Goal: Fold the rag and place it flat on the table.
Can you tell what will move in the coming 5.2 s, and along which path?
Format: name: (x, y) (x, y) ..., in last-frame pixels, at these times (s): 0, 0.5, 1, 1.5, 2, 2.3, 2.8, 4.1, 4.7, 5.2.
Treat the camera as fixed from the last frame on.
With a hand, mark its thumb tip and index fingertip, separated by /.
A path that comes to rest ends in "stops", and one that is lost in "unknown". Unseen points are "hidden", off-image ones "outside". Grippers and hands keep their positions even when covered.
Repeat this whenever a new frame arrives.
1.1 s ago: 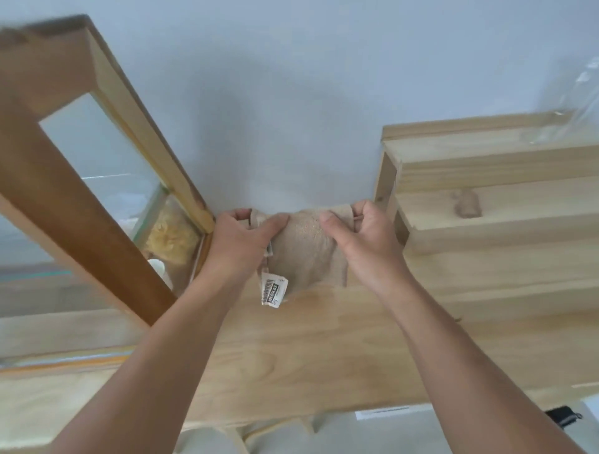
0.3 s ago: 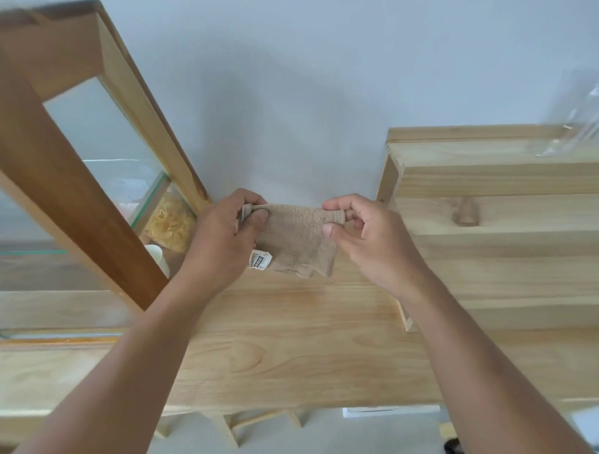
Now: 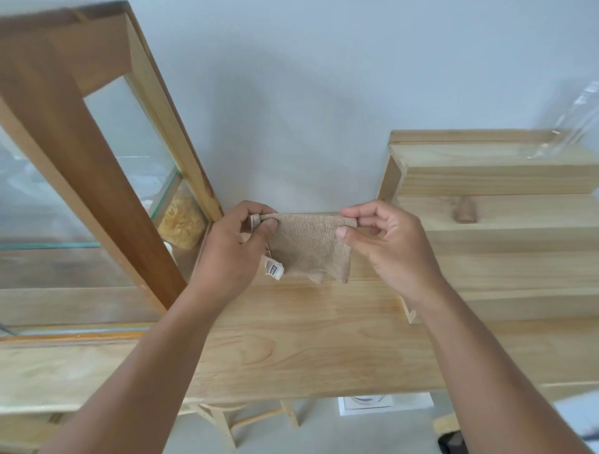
beige rag with white tag: (307, 245) (316, 248) (315, 251) (306, 288) (299, 274) (300, 275) (293, 274) (299, 280) (295, 277) (302, 280)
left hand: (273, 220)/(276, 215) (277, 220)/(265, 208) (270, 216)/(274, 214) (273, 247)/(279, 246) (272, 253)/(256, 236) (280, 278)/(265, 272) (309, 294)/(292, 275) (302, 277)/(288, 246) (315, 301)/(315, 283) (323, 300)/(329, 290)
right hand: (342, 230)/(344, 216) (351, 230)/(362, 208) (349, 230)/(352, 228) (334, 247)/(336, 244) (334, 264)/(344, 252) (333, 261)/(334, 257) (320, 276)/(312, 288) (309, 261)/(310, 243) (338, 275)/(337, 279) (360, 269)/(350, 271)

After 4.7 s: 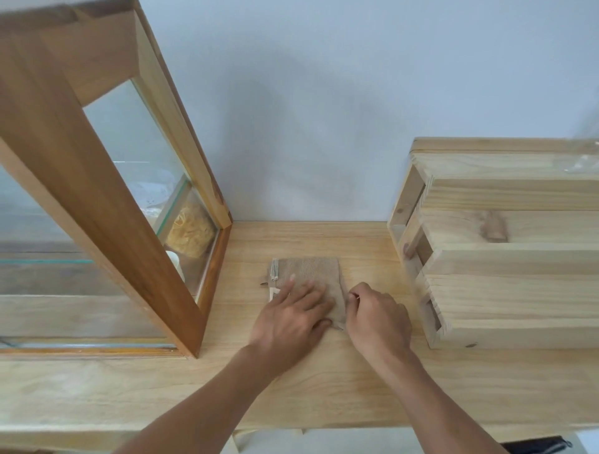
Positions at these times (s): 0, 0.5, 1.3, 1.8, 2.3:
beige rag with white tag: (307, 292) (315, 297) (320, 297) (310, 289) (308, 290)
left hand: (329, 320)/(328, 299) (337, 320)/(343, 308) (312, 284)/(309, 267) (310, 278)/(302, 254) (298, 281)/(294, 255)
right hand: (353, 292)/(352, 296) (377, 288)/(366, 288) (334, 256)/(334, 257) (317, 269)/(318, 254) (318, 278)/(323, 258)

